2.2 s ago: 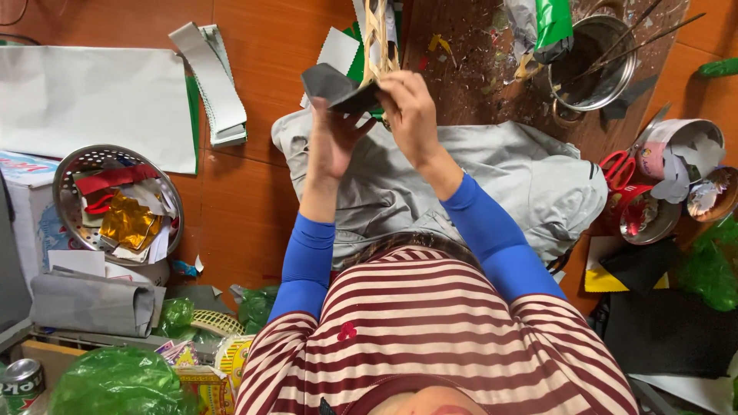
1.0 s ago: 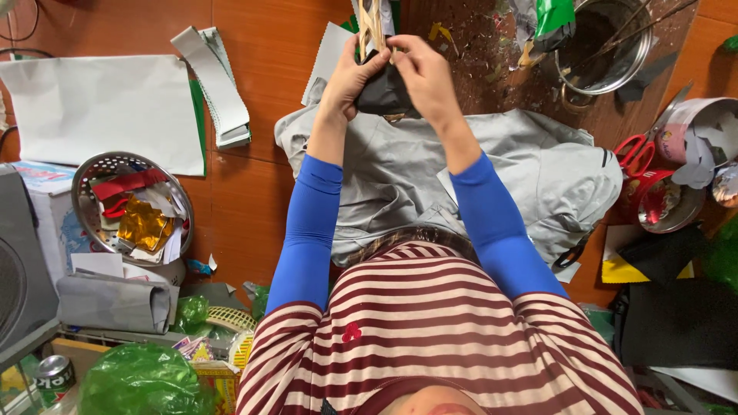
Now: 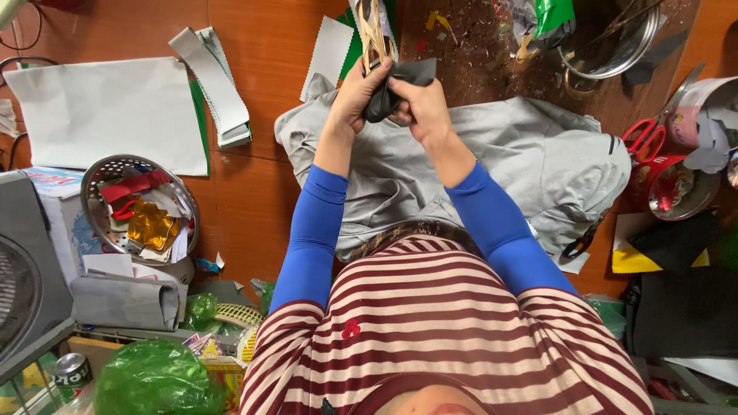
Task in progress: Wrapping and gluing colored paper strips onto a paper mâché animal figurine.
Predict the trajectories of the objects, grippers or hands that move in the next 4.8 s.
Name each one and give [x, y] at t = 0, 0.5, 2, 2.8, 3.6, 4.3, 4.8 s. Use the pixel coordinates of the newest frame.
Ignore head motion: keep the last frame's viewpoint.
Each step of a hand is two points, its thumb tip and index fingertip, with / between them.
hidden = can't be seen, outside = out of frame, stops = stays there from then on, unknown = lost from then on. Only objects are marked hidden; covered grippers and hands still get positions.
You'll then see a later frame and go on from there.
paper mâché animal figurine: [374, 29] [374, 29] outside outside outside outside outside
black paper piece: [390, 90] [378, 90] [359, 95] [370, 104] [372, 95] [353, 87] [365, 91]
green paper strip with white back: hidden hidden [455, 176] [612, 64] [537, 120] [436, 60] [418, 58]
left hand: [387, 60]/[386, 52] [386, 63]/[381, 44] [372, 56]/[368, 52] [382, 65]/[381, 52] [377, 52]/[379, 56] [318, 77]/[345, 81] [339, 65]/[338, 64]
right hand: [392, 77]/[395, 78] [390, 74]/[392, 70] [467, 184]/[476, 163] outside [453, 65]/[443, 39] [366, 78]/[351, 49] [407, 87]/[398, 112]

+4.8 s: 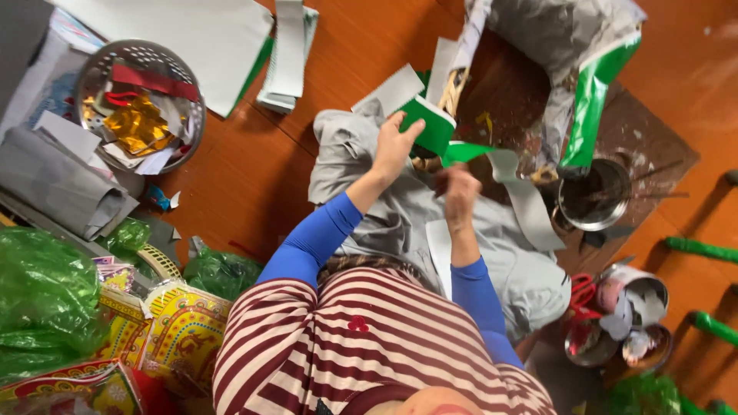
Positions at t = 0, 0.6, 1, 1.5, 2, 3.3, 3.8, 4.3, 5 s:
paper mâché animal figurine: [553, 35] [464, 95] [459, 100] [459, 103] [462, 107] [467, 96] [461, 99] [478, 92] [478, 82]
black paper piece: [425, 151] [432, 160] [427, 161] [434, 169] [437, 167] [425, 174] [424, 177] [437, 179] [423, 180]
green paper strip with white back: [479, 152] [505, 165] [508, 171] [503, 158] [515, 190] [501, 169] [496, 163] [503, 128] [508, 134]
left hand: [423, 122]/[420, 120] [417, 122]/[425, 132] [422, 136]/[428, 127] [455, 146]/[443, 117] [444, 134]/[448, 128] [462, 145]/[454, 129] [448, 145]/[440, 126] [459, 155]/[444, 100] [492, 128]/[507, 79]
right hand: [456, 167]/[436, 180] [472, 148]/[472, 144] [470, 147]/[464, 146] [471, 156]/[458, 165] [442, 118]/[440, 122] [466, 145]/[461, 145] [456, 125]/[446, 128] [464, 112]/[452, 110] [478, 134]/[472, 133]

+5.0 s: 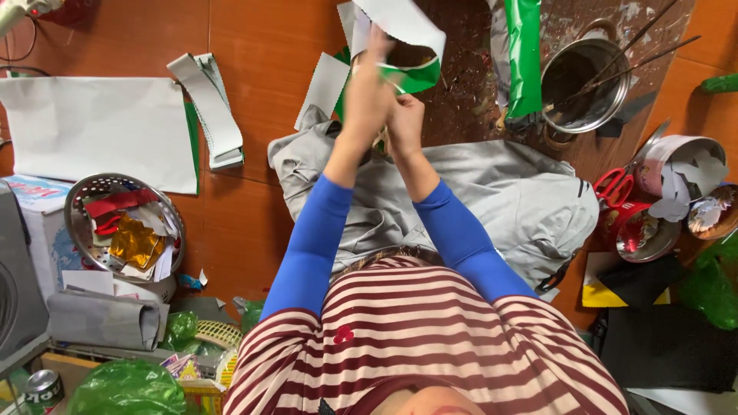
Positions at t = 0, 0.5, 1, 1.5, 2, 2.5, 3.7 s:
paper mâché animal figurine: [363, 35] [362, 36] [375, 38] [363, 26] [365, 29] [374, 25] outside
black paper piece: [365, 158] [358, 163] [372, 171] [354, 175] [353, 180] [371, 177] [351, 174]
green paper strip with white back: [417, 71] [386, 50] [358, 91] [408, 22] [386, 66] [367, 82] [386, 29]
left hand: [396, 76]/[377, 22] [378, 97]/[354, 74] [394, 121]/[346, 68] [402, 44]/outside [377, 91]/[357, 66] [392, 99]/[348, 48] [366, 39]/[356, 26]
right hand: [393, 86]/[387, 88] [390, 89]/[385, 107] [363, 75]/[359, 67] [374, 77]/[375, 74] [387, 77]/[381, 94] [366, 40]/[354, 49] [381, 35]/[373, 43]

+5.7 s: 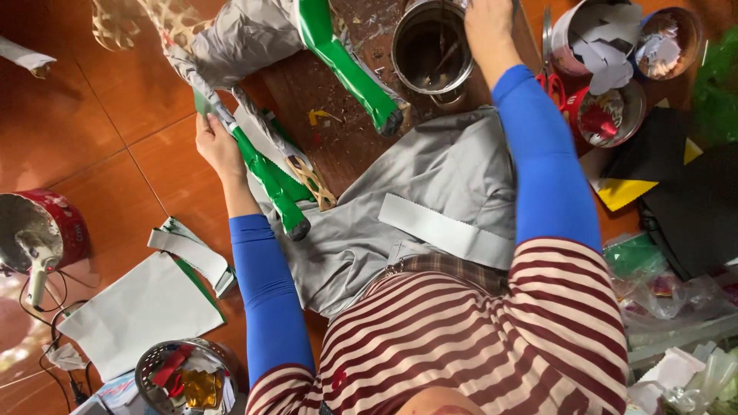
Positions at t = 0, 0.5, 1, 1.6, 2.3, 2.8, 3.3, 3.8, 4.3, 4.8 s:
paper mâché animal figurine: [254, 35] [247, 57] [270, 58] [272, 43] [255, 56] [256, 52] [250, 42] [268, 31] [266, 38] [264, 114]
black paper piece: [299, 231] [299, 226] [312, 228] [337, 228] [323, 224] [326, 223] [325, 221] [335, 228] [325, 226] [308, 209]
green paper strip with white back: [256, 161] [261, 168] [267, 172] [271, 157] [260, 156] [260, 139] [247, 116] [262, 152] [269, 157] [256, 172]
wooden glue brush: hidden [423, 110] [436, 113] [238, 134] [442, 65] [446, 114] stops
left hand: [210, 113]/[215, 107] [212, 105]/[216, 102] [213, 113]/[211, 107] [228, 121]/[215, 102] [219, 110]/[195, 89] [205, 108]/[211, 91] [250, 111]/[221, 105] [283, 163]/[254, 145] [281, 220]/[268, 210] [279, 223]/[282, 210]
right hand: [475, 6]/[473, 5] [427, 140]/[431, 121] [445, 110]/[434, 116] [288, 146]/[268, 132] [463, 93]/[461, 77] [249, 111]/[253, 115] [267, 100]/[272, 112] [232, 97]/[224, 98] [268, 109]/[248, 122] [266, 205]/[255, 172]

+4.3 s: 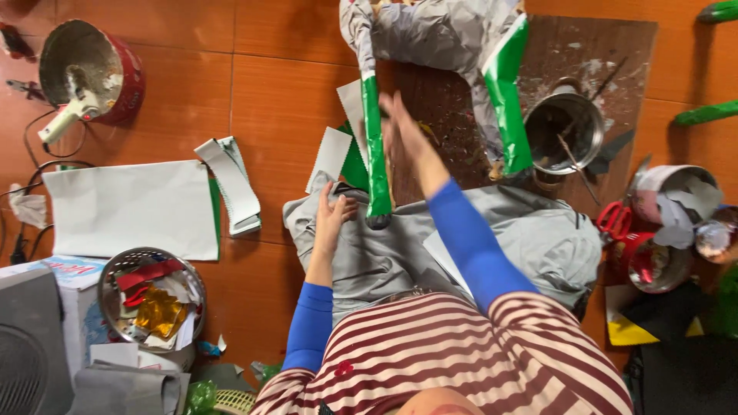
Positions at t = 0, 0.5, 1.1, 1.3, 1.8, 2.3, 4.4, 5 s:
paper mâché animal figurine: [432, 32] [404, 102] [343, 105] [369, 98] [340, 67] [353, 72] [375, 73] [384, 75]
black paper piece: [378, 221] [381, 201] [391, 201] [364, 227] [339, 211] [344, 212] [353, 208] [356, 211]
green paper strip with white back: [374, 138] [373, 150] [403, 147] [384, 174] [357, 154] [367, 156] [383, 156] [392, 157]
left hand: [343, 198]/[331, 182] [342, 200]/[344, 188] [349, 209]/[330, 169] [338, 195]/[333, 171] [295, 187]/[306, 178] [306, 188]/[316, 180] [310, 185]/[324, 177] [312, 183]/[328, 179]
right hand: [400, 96]/[369, 98] [378, 185]/[372, 149] [531, 229]/[530, 226] [590, 263]/[585, 271] [602, 292]/[606, 296] [601, 294]/[602, 301] [593, 288]/[591, 291] [608, 287]/[610, 291]

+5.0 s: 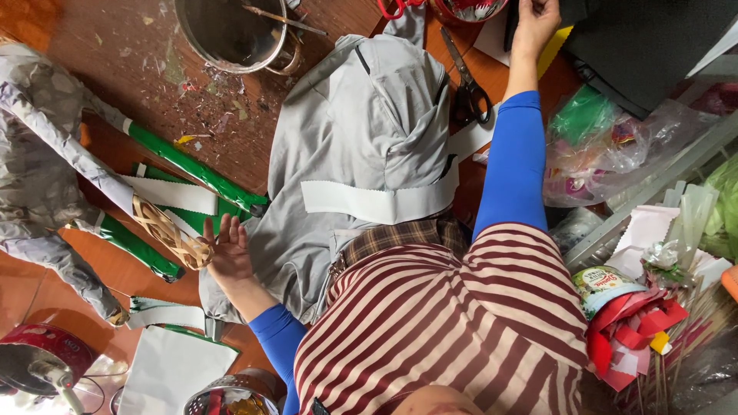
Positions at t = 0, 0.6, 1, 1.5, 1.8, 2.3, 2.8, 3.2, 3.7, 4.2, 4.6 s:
paper mâché animal figurine: [37, 156] [65, 321] stops
black paper square: [548, 12] [564, 2] [266, 135] [248, 165] [245, 196] [317, 163] [326, 172] [334, 226] [314, 204] [284, 170] [277, 153]
black paper offcut: hidden hidden hidden hidden hidden hidden hidden [331, 207] [381, 97] outside outside
left hand: [196, 239]/[207, 219] [213, 226]/[232, 217] [269, 185]/[260, 150] [249, 218]/[247, 196] [249, 228]/[259, 198] [263, 205]/[261, 174] [296, 180]/[296, 178] [308, 197]/[311, 186] [274, 194]/[276, 190] [265, 193]/[256, 174] [270, 198]/[252, 193]
right hand: outside outside [295, 206]/[288, 199] outside [222, 195]/[217, 175] [289, 159]/[293, 161] [305, 156]/[299, 154] [315, 152]/[309, 151] outside outside [292, 138]/[290, 133]

